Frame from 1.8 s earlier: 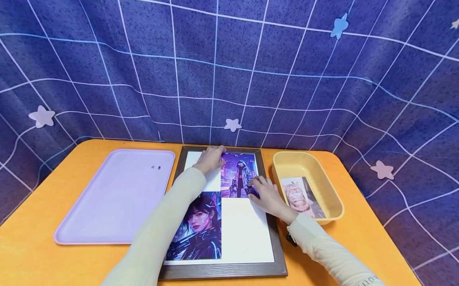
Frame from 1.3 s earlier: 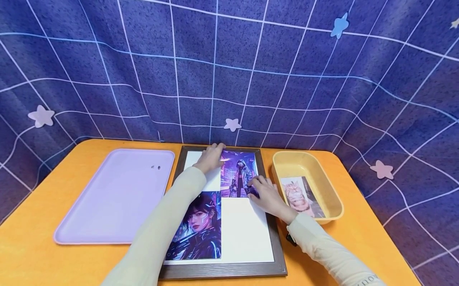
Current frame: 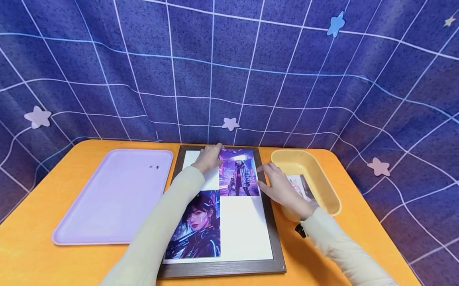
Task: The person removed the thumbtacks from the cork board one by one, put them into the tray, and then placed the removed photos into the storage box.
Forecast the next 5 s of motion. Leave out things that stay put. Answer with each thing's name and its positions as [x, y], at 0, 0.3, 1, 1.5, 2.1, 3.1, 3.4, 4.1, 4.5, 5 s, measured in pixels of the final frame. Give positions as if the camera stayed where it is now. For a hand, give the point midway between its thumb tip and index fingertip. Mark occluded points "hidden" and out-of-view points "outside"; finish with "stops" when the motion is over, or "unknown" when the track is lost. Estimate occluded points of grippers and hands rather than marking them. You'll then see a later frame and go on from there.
purple photo of a hooded figure: [237, 172] [238, 173] [238, 172] [238, 171] [238, 171] [239, 169] [240, 168] [242, 158] [249, 149] [268, 153]
left hand: [218, 154] [218, 154] [217, 154] [217, 153] [217, 151] [221, 146] [221, 143] [221, 133] [226, 125] [242, 129]
right hand: [252, 177] [263, 172] [302, 170] [320, 175] [323, 179] stops

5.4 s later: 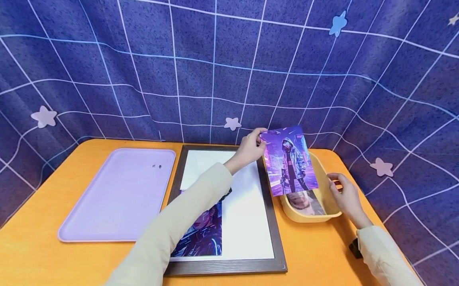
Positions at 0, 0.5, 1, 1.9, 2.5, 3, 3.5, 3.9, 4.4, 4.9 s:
purple photo of a hooded figure: [288, 160] [301, 173] [299, 177] [300, 188] stops
left hand: [261, 136] [273, 148] [274, 152] [281, 162] [279, 161] [263, 157] [247, 161] [231, 166] [212, 174] [198, 186]
right hand: [324, 178] [325, 179] [325, 179] [324, 180] [324, 180] [325, 180] [328, 177] [327, 173] [307, 172] [282, 180]

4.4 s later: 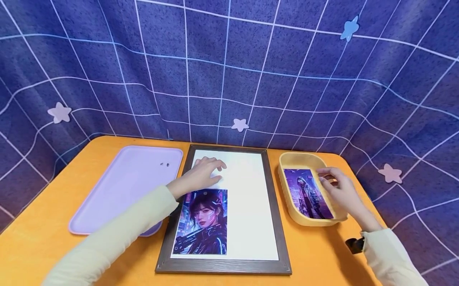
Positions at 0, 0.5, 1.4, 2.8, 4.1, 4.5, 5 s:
left hand: [219, 173] [206, 185] [201, 194] stops
right hand: [315, 175] [289, 182] [242, 203] [216, 227] stops

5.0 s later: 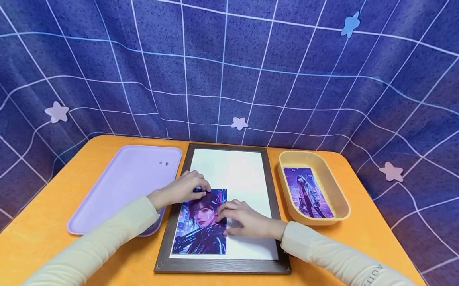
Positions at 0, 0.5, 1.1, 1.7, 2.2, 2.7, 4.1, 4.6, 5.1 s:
small dark thumbtack: [207, 192] [207, 191] [202, 187] [188, 180] [170, 173] [160, 173] [158, 177] stops
left hand: [203, 194] [203, 193] [198, 187] [184, 181] [166, 173] [156, 173] [158, 173] [171, 173] [183, 181]

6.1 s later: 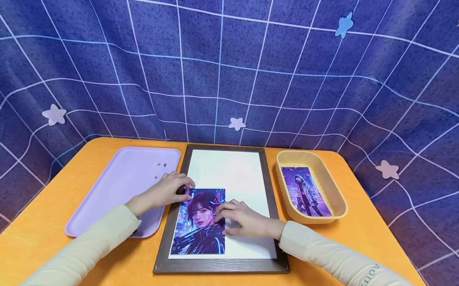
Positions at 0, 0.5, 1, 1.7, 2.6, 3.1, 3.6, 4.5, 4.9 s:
left hand: [188, 193] [188, 194] [188, 193] [188, 193] [188, 191] [189, 191] [188, 192] [187, 187] [189, 183]
right hand: [214, 228] [216, 228] [222, 219] [248, 198] [286, 179] [307, 172] [325, 173] [328, 179] [327, 179]

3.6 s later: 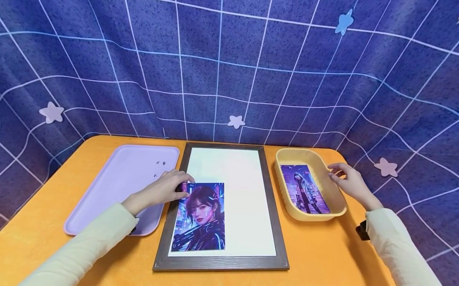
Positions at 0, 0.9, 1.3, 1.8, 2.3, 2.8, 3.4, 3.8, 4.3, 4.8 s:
cyberpunk portrait photo of a woman: [200, 215] [200, 214] [201, 213] [202, 206] [207, 196] [218, 187] [242, 180] [258, 178] [282, 178] [297, 178]
left hand: [188, 190] [186, 186] [188, 181] [190, 172] [196, 162] [205, 153] [223, 148] [239, 147] [261, 145] [276, 147]

